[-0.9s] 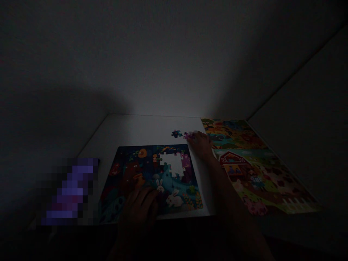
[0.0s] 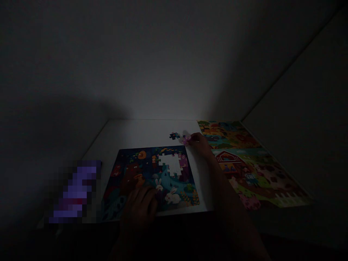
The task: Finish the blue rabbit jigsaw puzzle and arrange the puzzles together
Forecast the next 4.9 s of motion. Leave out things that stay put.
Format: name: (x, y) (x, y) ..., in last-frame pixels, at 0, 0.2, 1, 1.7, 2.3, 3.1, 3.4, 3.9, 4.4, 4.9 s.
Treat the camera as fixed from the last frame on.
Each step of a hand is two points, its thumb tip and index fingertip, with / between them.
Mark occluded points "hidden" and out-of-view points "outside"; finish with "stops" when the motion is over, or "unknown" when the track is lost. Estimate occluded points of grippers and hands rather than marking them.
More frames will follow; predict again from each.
teal and pink puzzle piece: hidden hidden (196, 157) (192, 163) (176, 164) (175, 163) (175, 163) (174, 168) (174, 167) (173, 164)
right hand: (189, 140)/(191, 138) (194, 139)/(191, 136) (194, 152)/(197, 152) (194, 167)/(191, 157) (178, 160)/(176, 156) (177, 159)/(175, 155) (177, 159)/(174, 155) (178, 165)/(173, 158) (178, 166)/(174, 159) (178, 163)/(175, 155)

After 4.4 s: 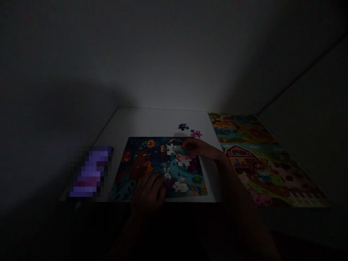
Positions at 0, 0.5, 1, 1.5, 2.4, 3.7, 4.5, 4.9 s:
teal and pink puzzle piece: (183, 157) (182, 154) (182, 151) (179, 147) (179, 127) (162, 129) stops
dark blue puzzle piece: (183, 126) (183, 126) (183, 126) (183, 126) hidden (173, 145) (172, 148) (171, 149)
right hand: (187, 156)/(183, 149) (187, 153)/(184, 145) (187, 149)/(182, 142) (183, 147)/(181, 139) (180, 127)/(182, 123) (176, 145)/(175, 140) (174, 151)/(170, 144) (173, 152)/(167, 150)

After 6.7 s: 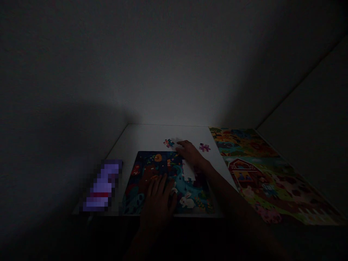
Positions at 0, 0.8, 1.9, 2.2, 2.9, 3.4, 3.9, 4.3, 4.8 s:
teal and pink puzzle piece: (169, 143) (186, 163) (188, 168) (188, 168) (189, 174) stops
right hand: (176, 149)/(176, 144) (190, 162)/(184, 157) (193, 168)/(186, 164) (190, 167)/(190, 159) (190, 173)/(191, 169) (190, 174)/(190, 172) (190, 174)/(190, 172) (186, 172)/(190, 172) (195, 153)/(199, 155)

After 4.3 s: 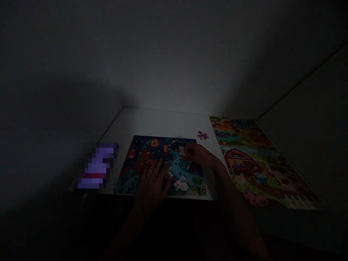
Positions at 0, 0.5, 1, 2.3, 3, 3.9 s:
pink and purple puzzle piece: (202, 136) (201, 136) (202, 136) (184, 152) stops
right hand: (182, 158)/(186, 158) (193, 140)/(196, 142) (199, 138)/(205, 135) (183, 149)/(183, 147) (183, 149)/(183, 147) (189, 144)/(188, 143)

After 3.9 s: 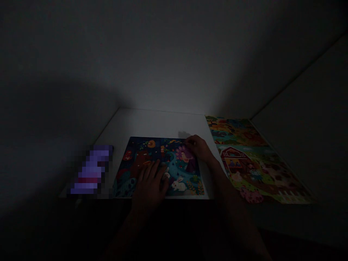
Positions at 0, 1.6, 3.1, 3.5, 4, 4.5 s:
blue rabbit jigsaw puzzle: (160, 165) (160, 165) (181, 172) stops
right hand: (186, 144)/(184, 143) (172, 246)/(163, 229) (218, 192)/(213, 177) (220, 189)/(214, 177) unknown

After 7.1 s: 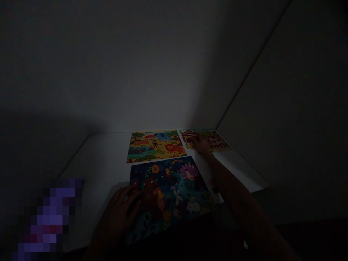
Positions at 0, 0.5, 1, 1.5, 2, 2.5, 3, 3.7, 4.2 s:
pink pig puzzle piece: (214, 185) (214, 185) (199, 160) (198, 156) (198, 156) (196, 151) (196, 146) (197, 148) (201, 150)

